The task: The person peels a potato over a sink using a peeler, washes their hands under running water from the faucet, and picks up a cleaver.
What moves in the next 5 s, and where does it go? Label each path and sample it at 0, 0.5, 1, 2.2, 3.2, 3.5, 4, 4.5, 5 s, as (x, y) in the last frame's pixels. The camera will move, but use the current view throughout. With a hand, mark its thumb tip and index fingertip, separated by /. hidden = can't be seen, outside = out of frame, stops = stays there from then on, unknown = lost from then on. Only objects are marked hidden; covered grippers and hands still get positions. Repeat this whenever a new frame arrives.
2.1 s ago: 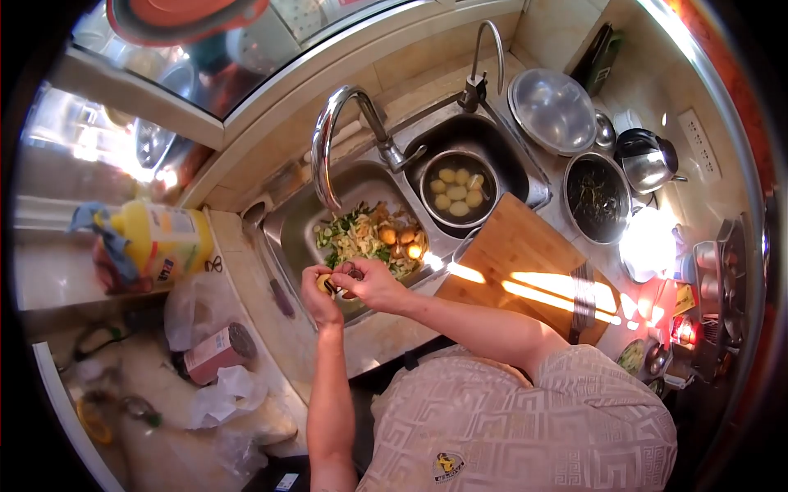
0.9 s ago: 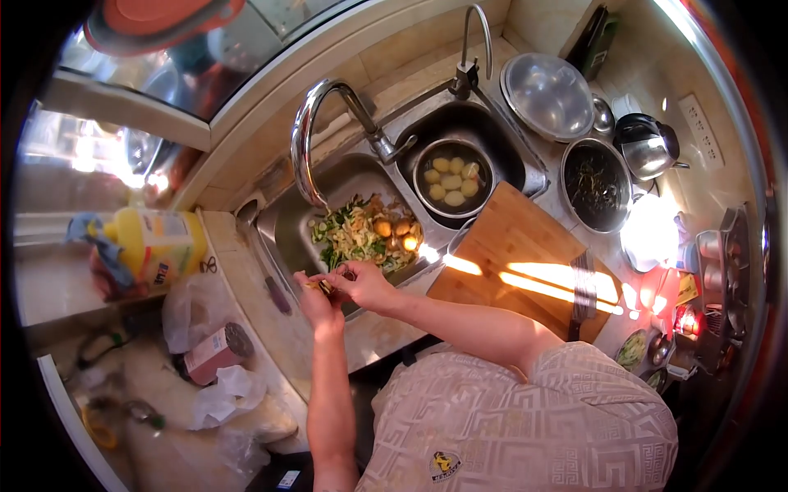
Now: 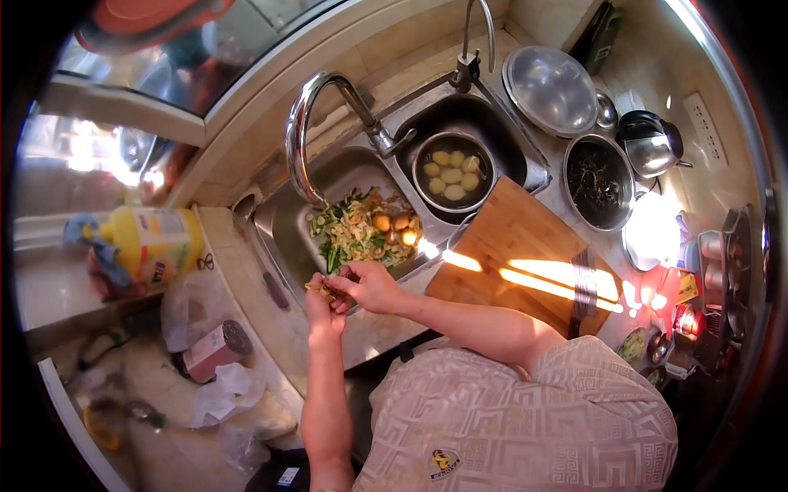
small potato: (324, 292) (325, 293) (324, 287) (328, 289) (399, 334) hidden hidden hidden hidden
small metal peeler: (335, 285) (336, 288) (343, 281) (342, 280) hidden hidden hidden (407, 244) (405, 245)
left hand: (309, 272)/(325, 282) (307, 276)/(327, 282) (300, 272)/(320, 280) (300, 277)/(321, 282) (401, 309)/(405, 323) (363, 233)/(364, 244) (371, 214)/(374, 201) (391, 245)/(383, 238) (379, 235)/(369, 227)
right hand: (336, 276)/(341, 283) (333, 280)/(344, 285) (338, 268)/(342, 280) (335, 274)/(339, 282) (411, 252)/(419, 253) stops

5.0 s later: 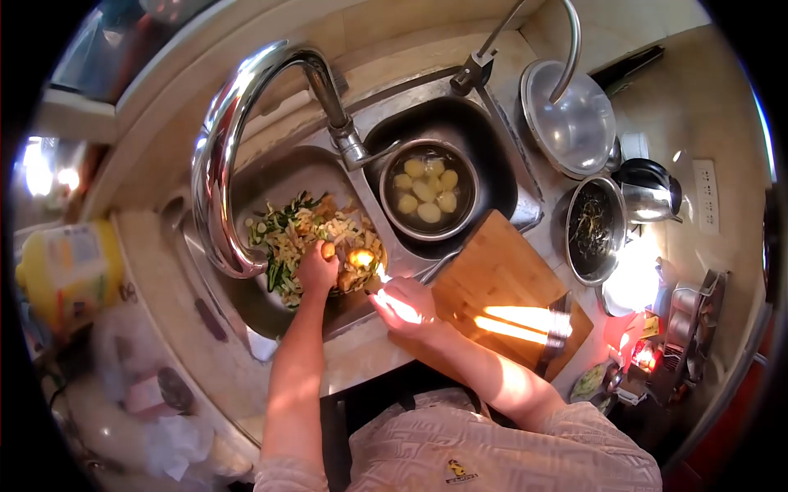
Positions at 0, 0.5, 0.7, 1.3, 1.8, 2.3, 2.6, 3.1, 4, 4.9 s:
small brown-skinned potato: (327, 250) (299, 306) (292, 319) (274, 318) (269, 326) (274, 327) (269, 317) (267, 325) (261, 334) (278, 317)
small metal peeler: (372, 290) (311, 320) (302, 330) (292, 321) (302, 303) (294, 325) (286, 323) (287, 314) (298, 311) (294, 326)
left hand: (331, 254)/(320, 243) (277, 301)/(296, 295) (267, 316)/(286, 313) (244, 310)/(275, 309) (254, 307)/(273, 313) (244, 313)/(273, 314) (242, 306)/(274, 307) (241, 309)/(266, 312) (235, 313)/(262, 324) (253, 302)/(287, 309)
right hand: (379, 297)/(386, 299) (312, 323)/(307, 304) (295, 337)/(294, 316) (291, 326)/(296, 319) (298, 293)/(305, 300) (286, 307)/(293, 312) (278, 328)/(283, 319) (277, 306)/(284, 312) (290, 291)/(296, 307) (288, 331)/(293, 321)

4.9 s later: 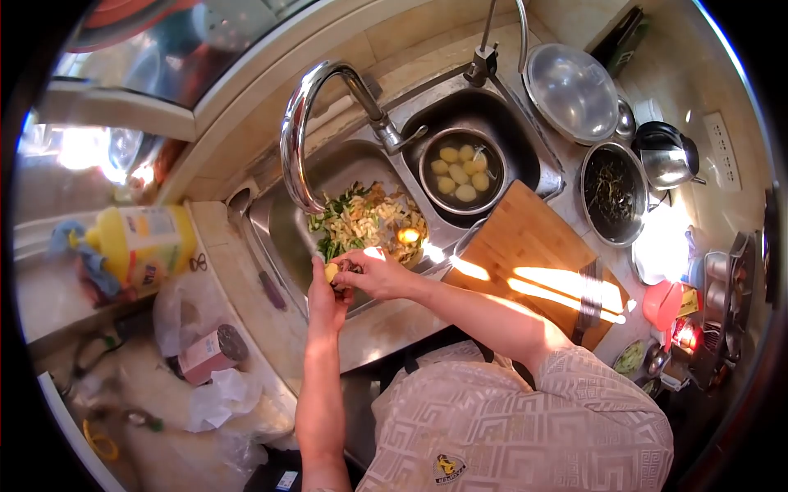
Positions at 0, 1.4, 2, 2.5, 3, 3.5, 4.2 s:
small brown-skinned potato: (331, 273) (324, 282) (323, 280) (317, 299) (325, 286) (323, 277) (326, 289)
left hand: (310, 258)/(339, 265) (304, 265)/(333, 276) (303, 265)/(333, 271) (304, 274)/(327, 284) (310, 267)/(334, 275) (301, 267)/(330, 264) (304, 272)/(330, 283)
right hand: (338, 278)/(343, 273) (332, 270)/(339, 275) (328, 282)/(334, 279) (338, 251)/(342, 261) (333, 269)/(336, 271) (328, 277)/(337, 278) (333, 256)/(340, 265)

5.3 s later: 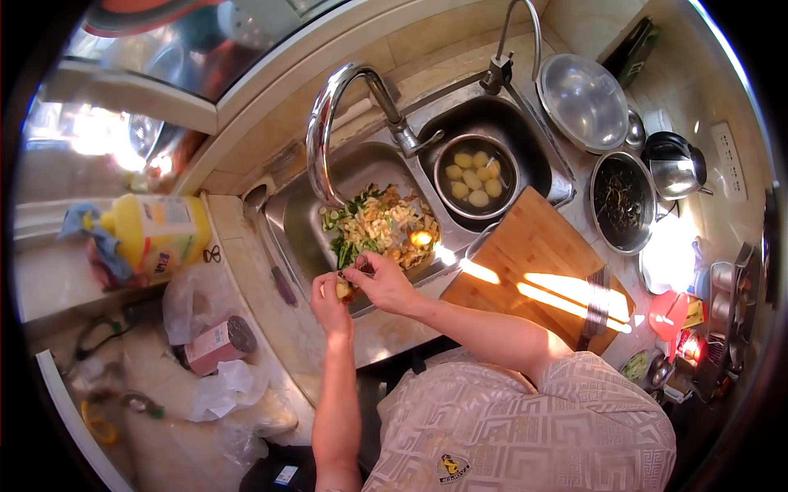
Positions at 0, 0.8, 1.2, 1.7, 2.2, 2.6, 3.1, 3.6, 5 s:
small metal peeler: (358, 276) (358, 276) (350, 282) (352, 272) (356, 269) (360, 270) (352, 276) (355, 269) (377, 275)
right hand: (348, 272)/(356, 275) (355, 267)/(358, 274) (346, 286)/(339, 272) (349, 273)/(359, 275) (349, 267)/(358, 272) (352, 258)/(359, 266) (346, 276)/(355, 283) (353, 262)/(360, 271) (372, 276)/(383, 276)

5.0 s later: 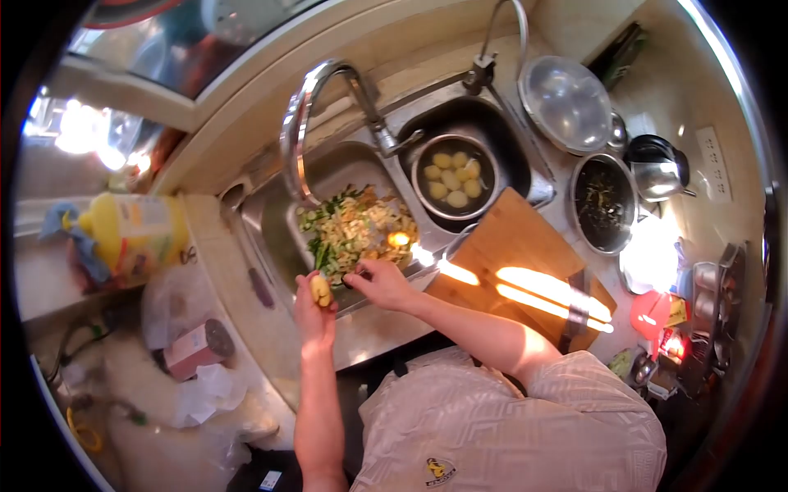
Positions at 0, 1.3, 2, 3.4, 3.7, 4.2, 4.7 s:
oval brown-skinned potato: (398, 240) (365, 240) (310, 274) (316, 272) (311, 282) (317, 287) (308, 290)
small metal peeler: (355, 277) (385, 238) (344, 258) (332, 274) (334, 255) (323, 275) (322, 278)
left hand: (302, 279)/(319, 273) (355, 231)/(371, 234) (299, 266)/(321, 267) (300, 254)/(319, 260) (301, 258)/(326, 260) (299, 260)/(323, 272) (297, 268)/(315, 275)
right hand: (349, 278)/(361, 277) (381, 241)/(389, 242) (337, 249)/(342, 254) (325, 270)/(316, 254) (329, 256)/(334, 261) (321, 266)/(329, 269) (316, 272)/(331, 272)

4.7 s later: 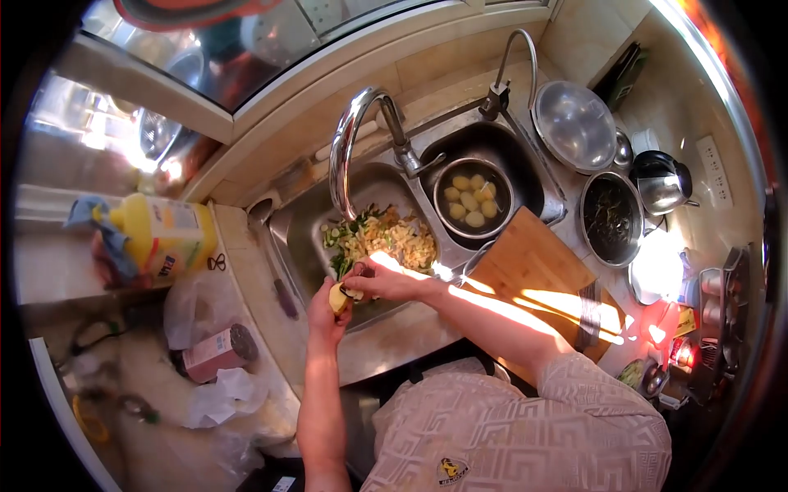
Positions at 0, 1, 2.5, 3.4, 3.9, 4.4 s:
small metal peeler: (352, 287) (349, 284) (351, 291) (345, 282) (356, 268) (360, 274)
left hand: (327, 278)/(344, 285) (315, 280)/(337, 288) (319, 283)/(345, 295) (304, 279)/(336, 285) (320, 278)/(343, 285) (326, 280)/(345, 299)
right hand: (347, 281)/(361, 282) (351, 289)/(346, 270) (344, 282)/(352, 286) (345, 288)/(343, 276) (356, 273)/(361, 273) (360, 267)/(362, 271)

